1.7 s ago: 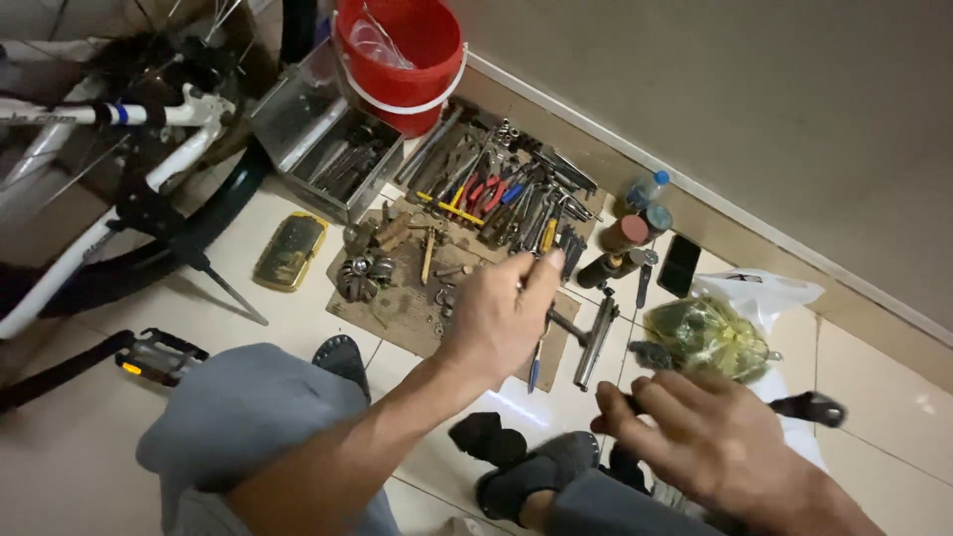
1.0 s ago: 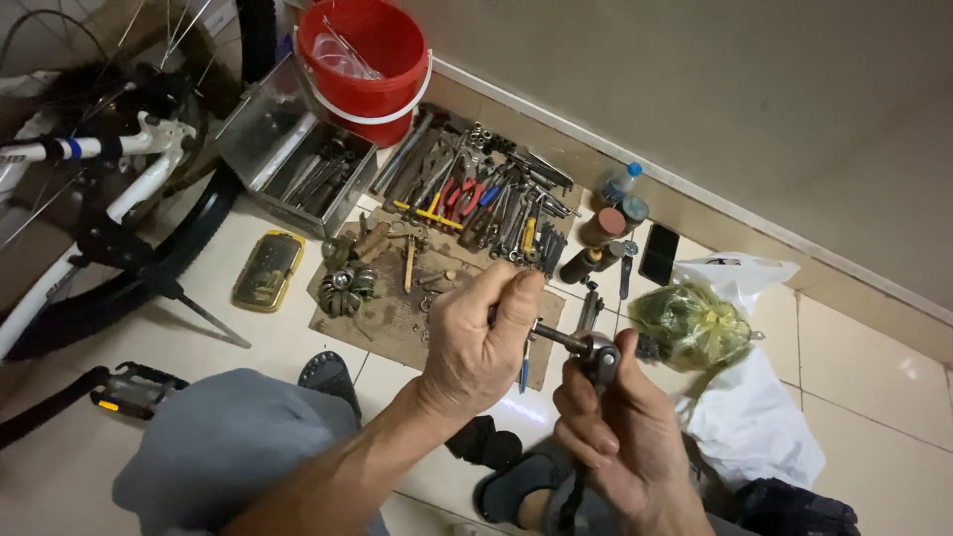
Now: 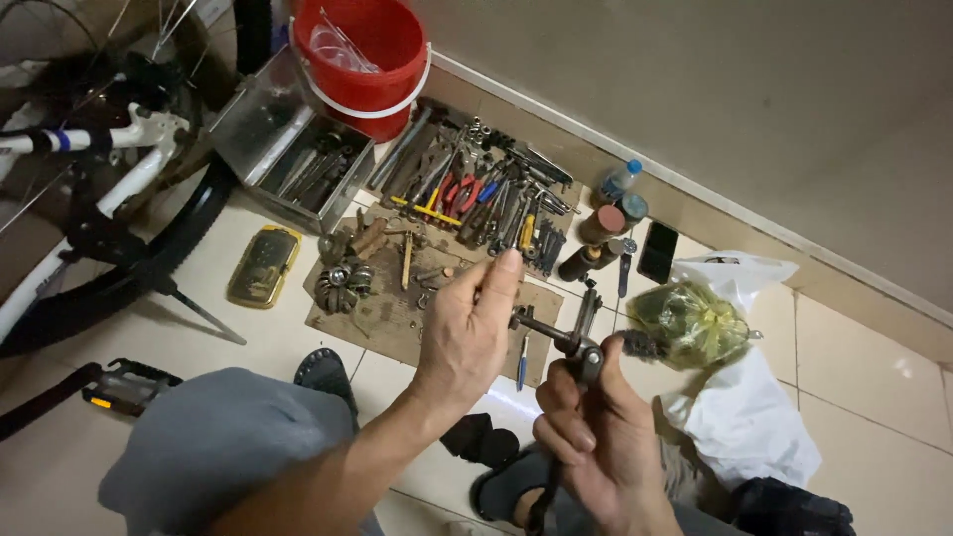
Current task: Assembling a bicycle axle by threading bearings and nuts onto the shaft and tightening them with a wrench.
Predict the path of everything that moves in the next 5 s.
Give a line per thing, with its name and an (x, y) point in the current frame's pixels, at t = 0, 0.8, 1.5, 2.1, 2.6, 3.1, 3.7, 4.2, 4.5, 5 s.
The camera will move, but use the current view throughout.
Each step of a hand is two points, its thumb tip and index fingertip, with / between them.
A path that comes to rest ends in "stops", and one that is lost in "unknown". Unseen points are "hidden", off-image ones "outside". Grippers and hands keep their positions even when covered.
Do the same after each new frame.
bicycle axle with nuts: (542, 328) (506, 341) (515, 306) (526, 344) (541, 316) (543, 330) (536, 338) (537, 345) (548, 359) (548, 348)
silver socket wrench: hidden hidden hidden hidden hidden (475, 386) (459, 394) (455, 391) (456, 406) (468, 397)
dark double-ended socket wrench: (561, 447) (600, 376) (605, 362) (590, 428) (658, 359) (611, 357) (599, 367) (632, 387) (618, 395) (644, 394)
left hand: (507, 260)/(518, 312) (512, 274)/(481, 324) (506, 250)/(487, 297) (526, 285)/(492, 319) (507, 273)/(512, 294) (509, 306)/(510, 330) (508, 308)/(507, 330) (514, 307)/(481, 288) (535, 324)/(519, 348) (526, 312)/(507, 348)
right hand: (613, 342)/(577, 387) (529, 412)/(519, 361) (550, 367)/(562, 338) (572, 359)/(537, 394) (565, 340)/(585, 317) (574, 352)/(558, 328) (582, 343)/(552, 331) (558, 381)/(575, 349) (570, 381)/(552, 388) (543, 384)/(583, 347)

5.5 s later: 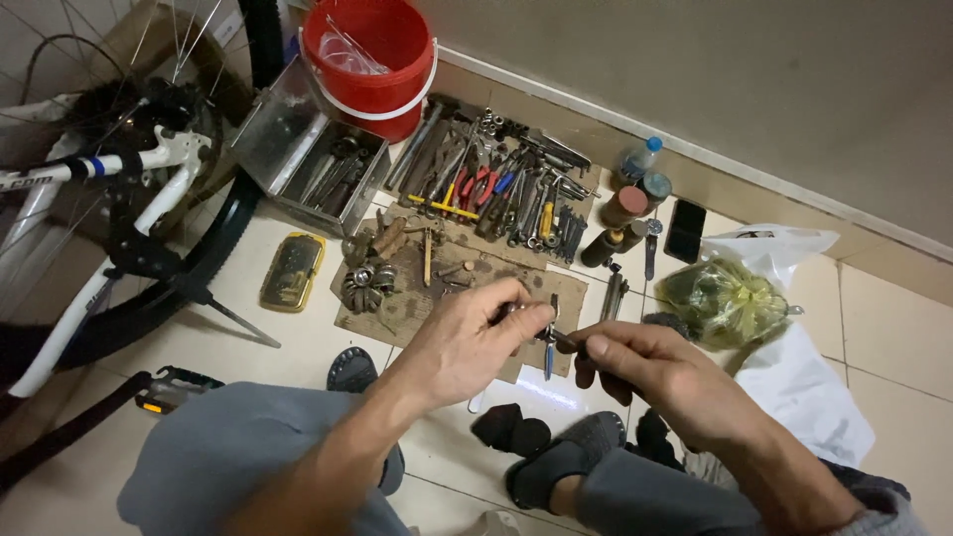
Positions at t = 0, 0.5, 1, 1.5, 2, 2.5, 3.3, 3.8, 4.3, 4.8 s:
bicycle axle with nuts: (560, 339) (570, 332) (553, 316) (550, 336) (553, 318) (554, 297) (537, 278) (540, 279) (537, 304) (539, 299)
silver socket wrench: (479, 395) (492, 379) (490, 389) (496, 378) (474, 351) (493, 338) (491, 324) (493, 339) (498, 379) (492, 396)
dark double-ended socket wrench: (633, 375) (674, 364) (642, 342) (607, 354) (628, 343) (610, 361) (581, 389) stops
black rag: (511, 430) (511, 430) (511, 430) (511, 430) (511, 430) (511, 430) (498, 431) (639, 271) (569, 298) (577, 323)
left hand: (546, 308)/(538, 331) (536, 306)/(526, 332) (541, 317)/(536, 313) (546, 325)/(530, 341) (521, 282)/(523, 300) (511, 281)/(520, 311) (497, 272)/(510, 285) (508, 277)/(513, 274) (534, 313)/(534, 310) (551, 328)/(538, 324)
right hand: (589, 344)/(560, 357) (571, 354)/(598, 336) (590, 350)/(594, 290) (536, 352)/(547, 302) (549, 348)/(574, 278) (556, 390)/(537, 375) (512, 445)/(504, 439) (653, 284)/(647, 269) (550, 332)/(569, 325) (554, 342)/(589, 340)

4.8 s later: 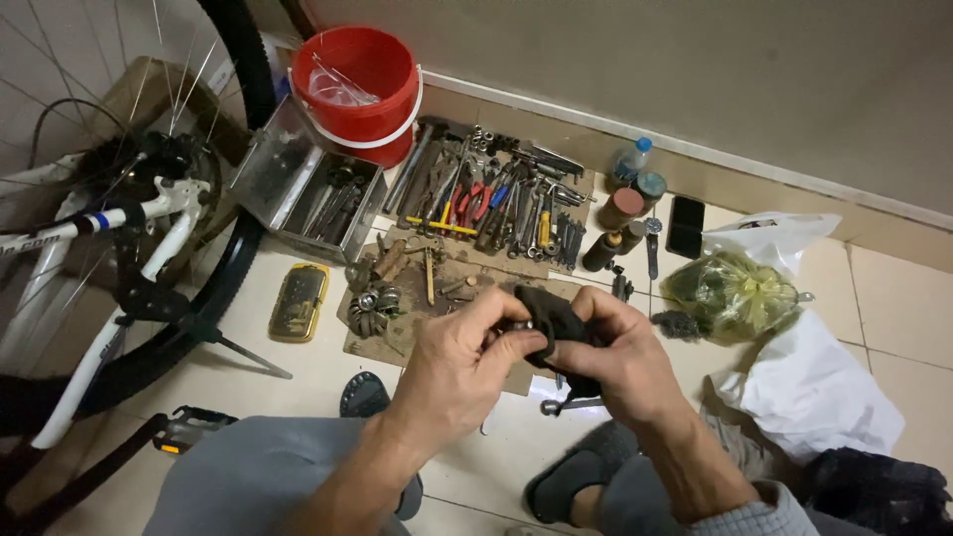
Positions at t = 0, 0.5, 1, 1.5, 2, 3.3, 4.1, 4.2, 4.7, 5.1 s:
bicycle axle with nuts: (526, 309) (527, 304) (529, 299) (549, 320) (540, 319) hidden (537, 329) (529, 316) (543, 318) (540, 330)
silver socket wrench: (485, 409) (490, 369) (469, 360) (490, 374) (476, 369) hidden (501, 322) (490, 310) (501, 312) (499, 317)
black rag: (558, 331) (563, 323) (601, 338) (609, 337) (594, 346) (572, 366) (578, 325) (610, 335) (600, 370) (589, 376)
left hand: (538, 337)/(524, 334) (516, 316)/(506, 315) (485, 294)/(487, 286) (510, 320)/(510, 314) (494, 316)/(503, 312) (541, 344)/(538, 332) (502, 323)/(506, 316) (486, 314)/(492, 305) (496, 317)/(503, 302) (499, 318)/(502, 311)
right hand: (544, 350)/(579, 346) (527, 357)/(552, 349) (584, 306)/(576, 302) (576, 323)/(578, 320) (589, 318)/(591, 333) (552, 362)/(567, 351) (607, 310)/(631, 279) (630, 313)/(629, 272) (590, 312)/(572, 330) (572, 341)/(568, 351)

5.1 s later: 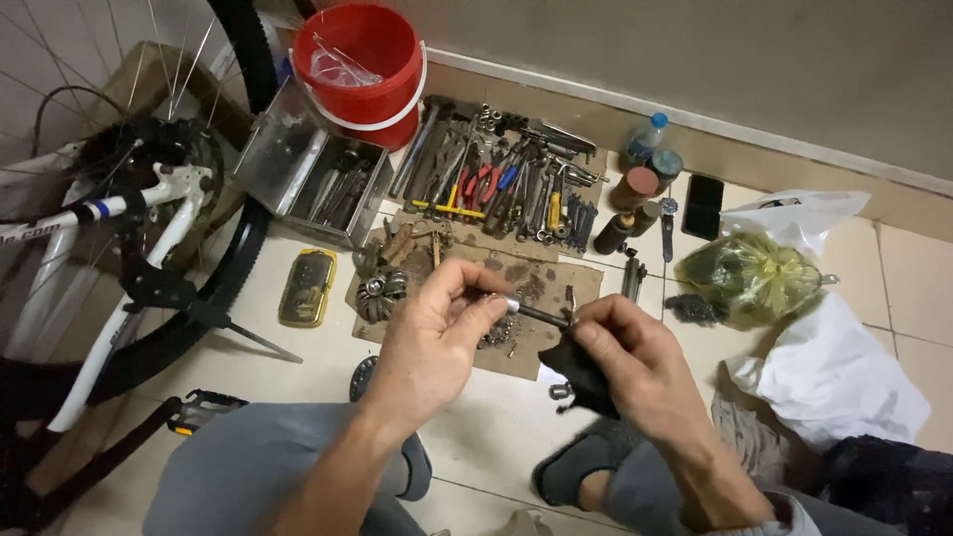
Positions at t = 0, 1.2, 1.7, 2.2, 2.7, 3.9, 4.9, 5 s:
bicycle axle with nuts: (545, 317) (538, 310) (538, 312) (562, 295) (558, 302) (570, 323) (557, 313) (558, 313)
silver socket wrench: (502, 304) (499, 302) (501, 303) (469, 344) (481, 346) (493, 346) (483, 342) (482, 342)
black rag: (584, 372) (584, 384) (579, 384) (589, 373) (590, 379) (606, 394) (602, 374) (600, 375)
left hand: (502, 305)/(505, 298) (492, 299)/(498, 294) (494, 301)/(500, 295) (485, 290)/(488, 283) (506, 305)/(517, 284) (508, 307)/(528, 283) (506, 305)/(517, 281) (506, 305)/(515, 279)
right hand: (578, 328)/(575, 339) (568, 340)/(569, 317) (574, 335)/(571, 321) (589, 327)/(599, 305) (586, 327)/(592, 307) (611, 353)/(617, 322) (595, 354)/(603, 325) (596, 348)/(603, 324)

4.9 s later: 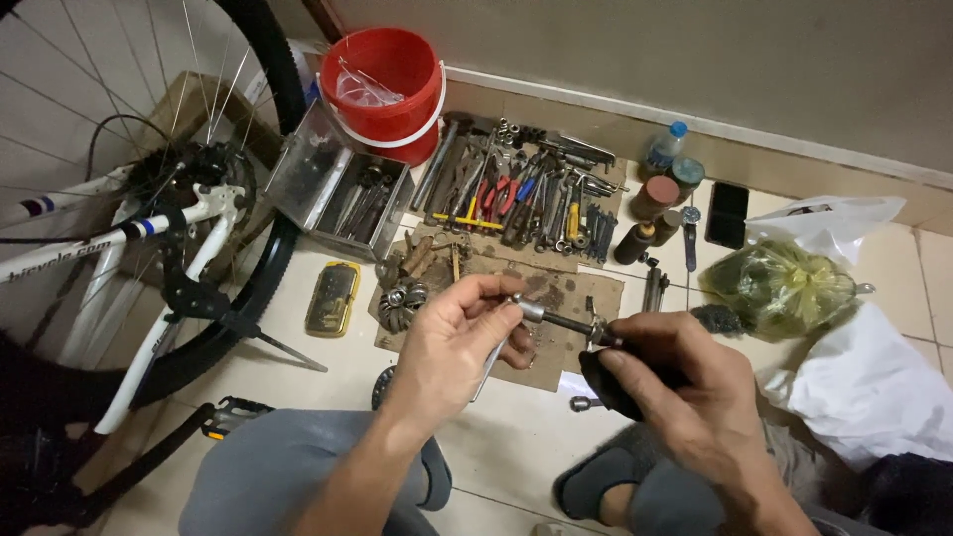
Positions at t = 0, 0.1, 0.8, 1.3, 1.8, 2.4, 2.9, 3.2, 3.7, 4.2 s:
right hand: (607, 364)/(615, 335) (609, 358)/(615, 334) (605, 343)/(591, 325) (620, 326)/(593, 332) (617, 327)/(589, 335) (601, 349)/(592, 337) (609, 329)/(599, 365) (595, 348)/(595, 341) (601, 339)/(592, 352) (612, 323)/(599, 360)

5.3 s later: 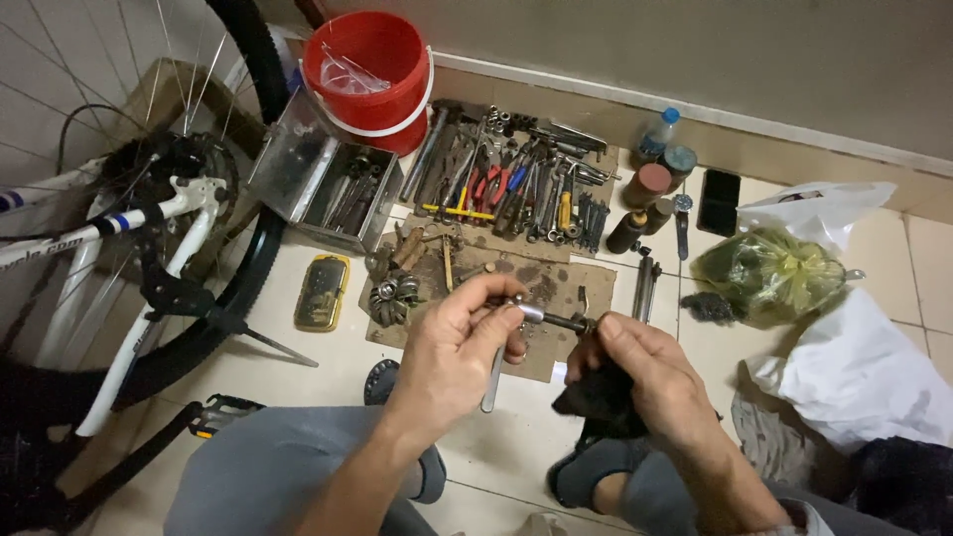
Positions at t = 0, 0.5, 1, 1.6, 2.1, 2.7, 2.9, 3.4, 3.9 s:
bicycle axle with nuts: (563, 322) (565, 325) (566, 318) (570, 322) (570, 331) (570, 322) (581, 327) (566, 328) (561, 331)
silver socket wrench: (499, 356) (500, 357) (502, 356) (506, 364) (512, 372) (526, 318) (541, 332) (525, 317) (519, 330)
black rag: (599, 400) (590, 375) (590, 376) (591, 397) (582, 407) (582, 382) (603, 377) (584, 382) (585, 388)
left hand: (516, 313)/(529, 296) (516, 314)/(528, 303) (512, 311)/(522, 299) (520, 321)/(535, 303) (520, 326)/(536, 314) (533, 325)/(545, 313) (548, 337)/(557, 325) (533, 324)/(543, 312) (537, 325)/(535, 342)
right hand: (604, 321)/(594, 365) (609, 334)/(599, 335) (603, 335)/(594, 319) (612, 307)/(579, 360) (599, 317)/(582, 361) (607, 316)/(596, 350) (618, 304)/(630, 347) (604, 341)/(597, 346) (599, 322)/(589, 349)

